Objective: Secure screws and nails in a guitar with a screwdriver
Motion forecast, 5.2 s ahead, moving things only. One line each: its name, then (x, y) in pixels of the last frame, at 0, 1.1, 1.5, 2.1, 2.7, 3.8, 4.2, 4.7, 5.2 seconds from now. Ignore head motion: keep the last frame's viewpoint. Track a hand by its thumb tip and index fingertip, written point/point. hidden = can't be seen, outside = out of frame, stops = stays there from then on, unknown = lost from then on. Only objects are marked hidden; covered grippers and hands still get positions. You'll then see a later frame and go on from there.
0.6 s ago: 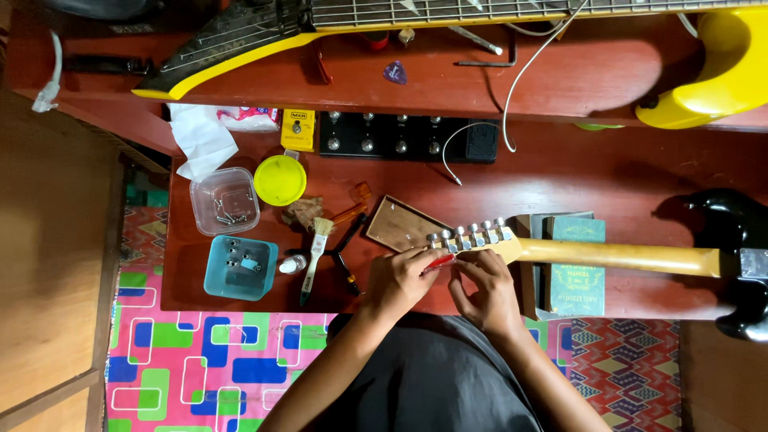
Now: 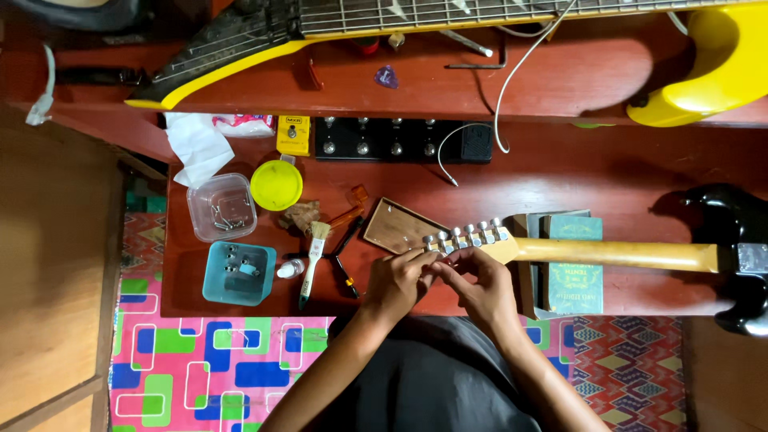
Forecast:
red-handled screwdriver: (439, 264) (504, 255) (504, 253) (501, 255) (510, 242) (488, 254) (481, 244) (472, 245) (483, 244)
left hand: (432, 272)/(437, 262) (439, 256)/(440, 234) (438, 257)/(437, 232) (438, 256)/(436, 231) (442, 258)/(438, 229) (498, 262)/(501, 246) (488, 252)/(496, 234) (467, 260)/(483, 233) (478, 264)/(482, 243)
right hand: (435, 266)/(448, 264) (535, 247)/(521, 253) (534, 245)/(519, 250) (516, 245)/(513, 249) (514, 230)/(514, 232) (483, 270)/(485, 244) (482, 262)/(478, 250) (491, 244)/(481, 239) (476, 247)/(483, 248)

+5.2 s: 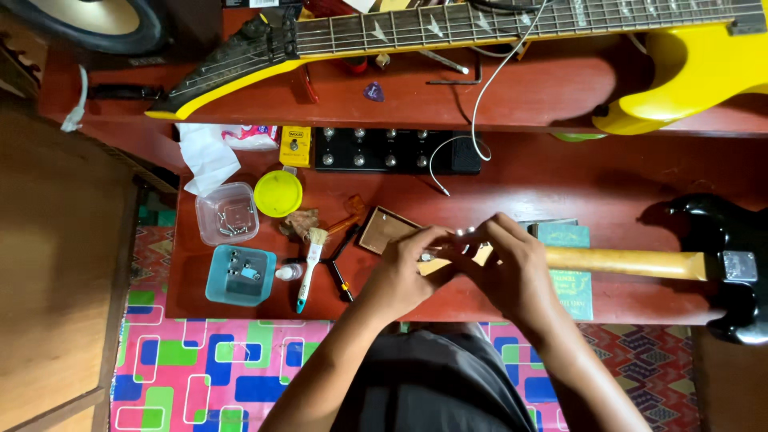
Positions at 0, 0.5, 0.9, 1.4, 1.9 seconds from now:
red-handled screwdriver: (461, 242) (468, 252) (475, 262) (478, 268) hidden
right hand: (454, 245)/(459, 245) (459, 257)/(474, 249) (460, 272)/(487, 256) (472, 278)/(487, 264) (465, 265)/(478, 267)

